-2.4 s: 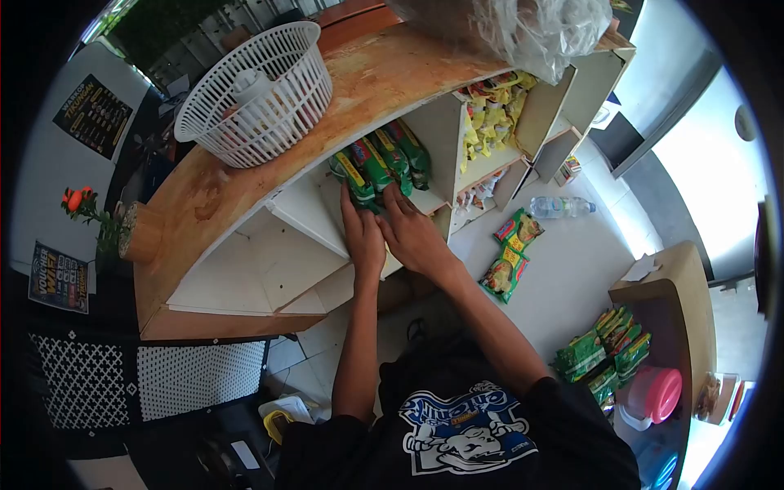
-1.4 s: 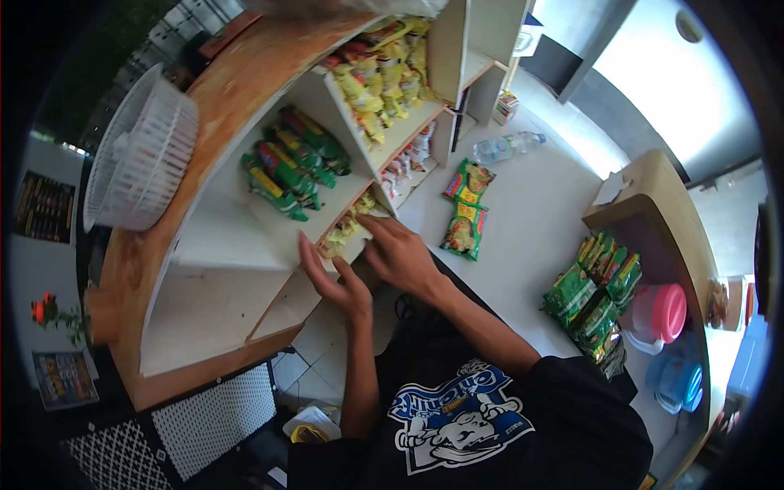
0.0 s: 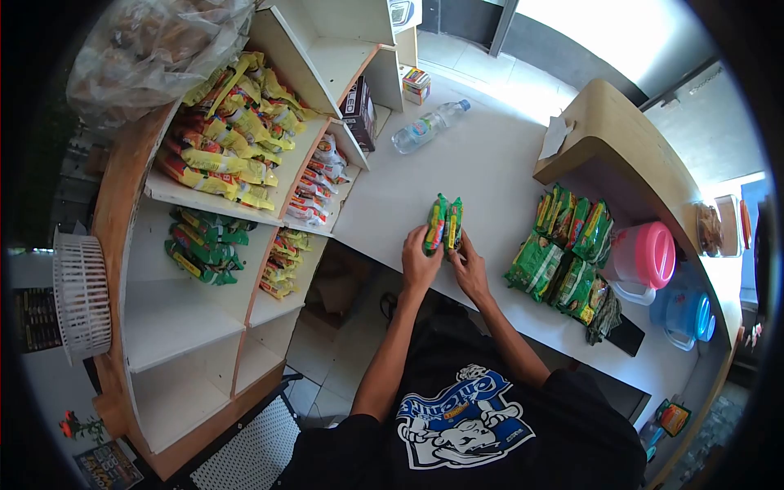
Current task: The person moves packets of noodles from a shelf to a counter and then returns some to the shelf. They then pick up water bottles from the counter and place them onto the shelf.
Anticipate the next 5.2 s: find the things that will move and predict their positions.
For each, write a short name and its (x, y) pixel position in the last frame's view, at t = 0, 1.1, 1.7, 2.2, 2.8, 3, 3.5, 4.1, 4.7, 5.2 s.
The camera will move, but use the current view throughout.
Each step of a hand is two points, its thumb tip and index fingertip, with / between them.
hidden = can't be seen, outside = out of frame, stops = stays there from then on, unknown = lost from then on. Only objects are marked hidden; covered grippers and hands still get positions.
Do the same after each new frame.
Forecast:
pair of green noodle packets: (445, 225) (179, 317) (179, 302) (177, 302) (180, 292) (179, 293) (183, 284) (191, 288) stops
left hand: (438, 243)/(425, 221) (244, 342)/(202, 336) (237, 315)/(207, 325) (242, 323)/(215, 323) (236, 322)/(214, 311) (224, 320)/(206, 307) (233, 318)/(237, 293) (216, 327)/(195, 337) (213, 312)/(205, 320) (220, 310)/(211, 318)
right hand: (449, 251)/(463, 225) (236, 313)/(205, 282) (220, 281)/(188, 268) (207, 312)/(172, 311) (202, 310)/(173, 301) (201, 309)/(170, 297) (210, 307)/(172, 294) (214, 289)/(180, 272) (206, 291)/(172, 281) (207, 290)/(178, 280)

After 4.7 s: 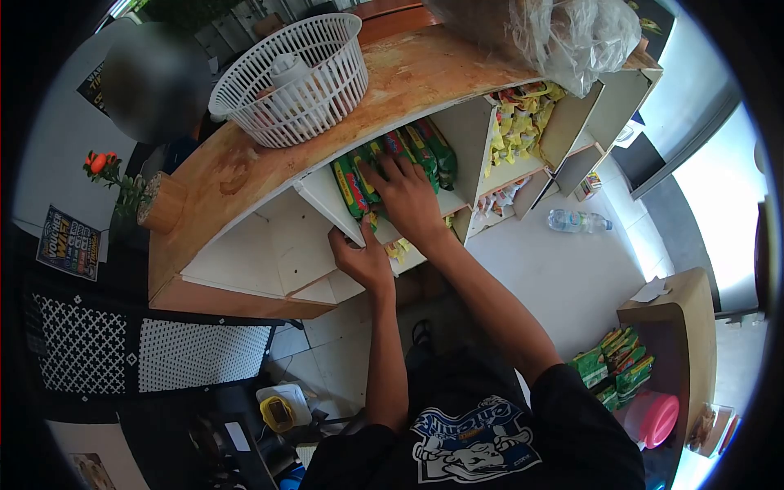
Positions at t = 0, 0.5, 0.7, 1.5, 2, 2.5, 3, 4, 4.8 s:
pair of green noodle packets: (587, 366) (587, 366) (587, 366) (587, 366) (584, 374) (563, 337) (485, 262) (429, 136) (426, 152)
left hand: (365, 218)/(347, 218) (371, 223)/(351, 222) (389, 281)/(371, 267) (574, 362)/(569, 355) (585, 360)/(577, 362) (540, 337)/(547, 339) (476, 297)/(462, 264) (429, 155)/(406, 127) (472, 239)/(448, 204)
right hand: (379, 198)/(364, 164) (383, 199)/(369, 168) (436, 255)/(437, 223) (579, 412)/(589, 412) (570, 389)/(581, 398) (567, 364)/(585, 353) (497, 299)/(513, 264) (422, 194)/(444, 154) (465, 245)/(467, 226)

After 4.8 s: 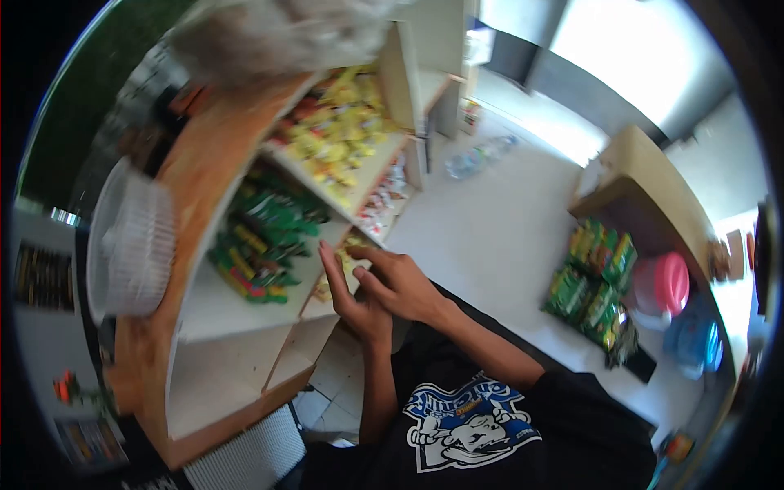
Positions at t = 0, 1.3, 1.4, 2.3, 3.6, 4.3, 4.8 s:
pair of green noodle packets: (600, 314) (594, 313) (598, 319) (419, 284) (250, 238) stops
left hand: (363, 265)/(321, 248) (592, 314)/(585, 306) (591, 316)/(586, 311) (445, 328)/(409, 295) (259, 263)/(217, 259) (533, 343)/(535, 333) (612, 347)/(612, 328)
right hand: (358, 275)/(354, 251) (603, 327)/(600, 326) (608, 330)/(610, 329) (465, 342)/(458, 276) (290, 291)/(281, 248) (564, 335)/(561, 329) (616, 342)/(617, 341)

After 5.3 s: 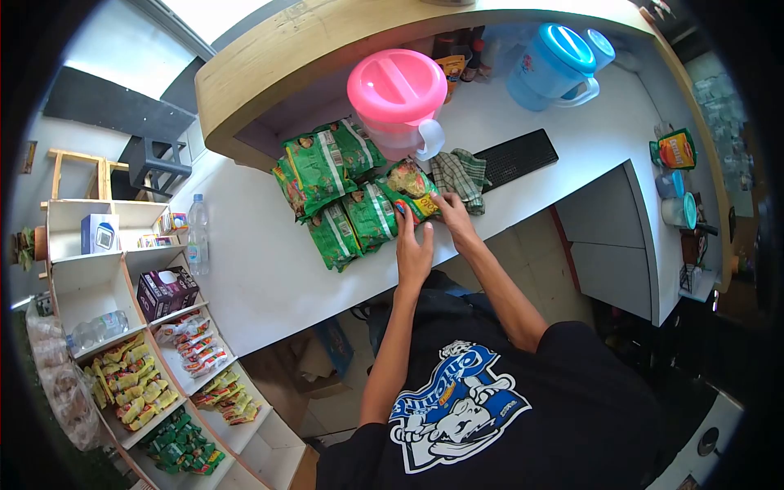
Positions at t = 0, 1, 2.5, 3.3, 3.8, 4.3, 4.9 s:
pair of green noodle packets: (412, 190) (385, 226) (189, 476) stops
left hand: (430, 223)/(403, 204) (406, 276)/(363, 245) (195, 475)/outside (192, 483)/outside (189, 484)/(191, 489) (190, 487)/(191, 487) (255, 389)/(252, 371)
right hand: (432, 194)/(436, 197) (410, 273)/(403, 216) (189, 471)/(172, 469) (187, 485)/(179, 481) (184, 484)/(179, 483) (185, 483)/(181, 483) (263, 367)/(248, 358)

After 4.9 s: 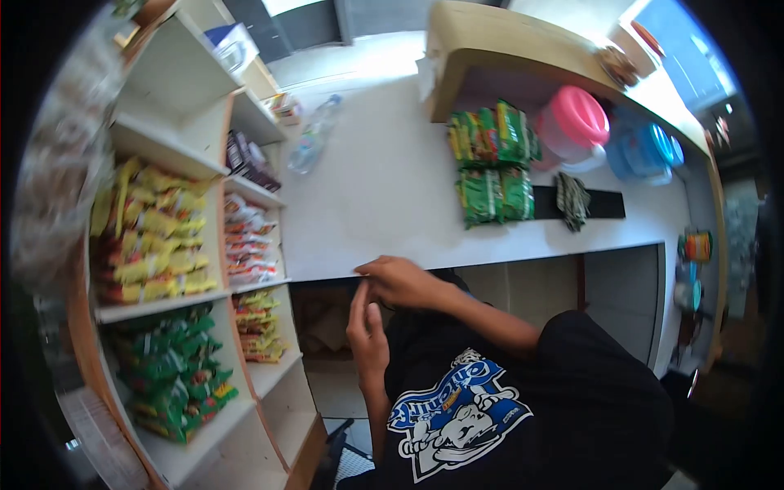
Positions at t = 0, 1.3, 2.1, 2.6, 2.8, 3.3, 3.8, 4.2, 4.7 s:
pair of green noodle packets: (514, 195) (528, 191) (508, 211) (338, 304) (232, 364) (150, 365) (151, 349) stops
left hand: (373, 305)/(364, 285) (536, 213)/(516, 196) (519, 239)/(499, 229) (377, 348)/(335, 314) (275, 411)/(244, 376) (171, 411)/(156, 375) (141, 391)/(138, 357) (168, 400)/(152, 376) (388, 255)/(394, 248)
right hand: (376, 286)/(358, 270) (535, 200)/(542, 195) (533, 237)/(529, 202) (416, 326)/(371, 316) (313, 384)/(244, 400) (195, 395)/(141, 404) (176, 371)/(134, 365) (174, 374)/(129, 361) (444, 235)/(442, 224)

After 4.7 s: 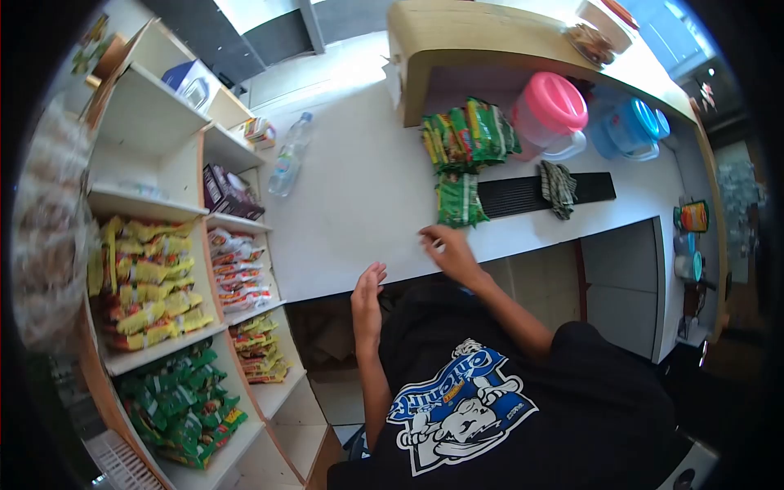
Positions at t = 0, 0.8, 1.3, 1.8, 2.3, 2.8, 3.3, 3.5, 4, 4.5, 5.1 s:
pair of green noodle packets: (459, 200) (444, 207) (411, 233) (341, 388) (292, 393) stops
left hand: (370, 273)/(377, 263) (450, 220)/(434, 214) (422, 251)/(406, 247) (357, 400)/(349, 395) (302, 406)/(292, 403) (277, 400)/(269, 398) (306, 408)/(300, 400) (362, 388)/(364, 376) (444, 217)/(440, 206) (474, 134)/(465, 132) (505, 161)/(477, 143)
right hand: (425, 244)/(422, 233) (464, 221)/(465, 206) (435, 241)/(423, 220) (360, 387)/(339, 378) (309, 399)/(297, 381) (290, 412)/(276, 390) (342, 387)/(339, 377) (406, 320)/(402, 313) (522, 183)/(515, 179) (501, 138)/(501, 123) (520, 155)/(509, 137)

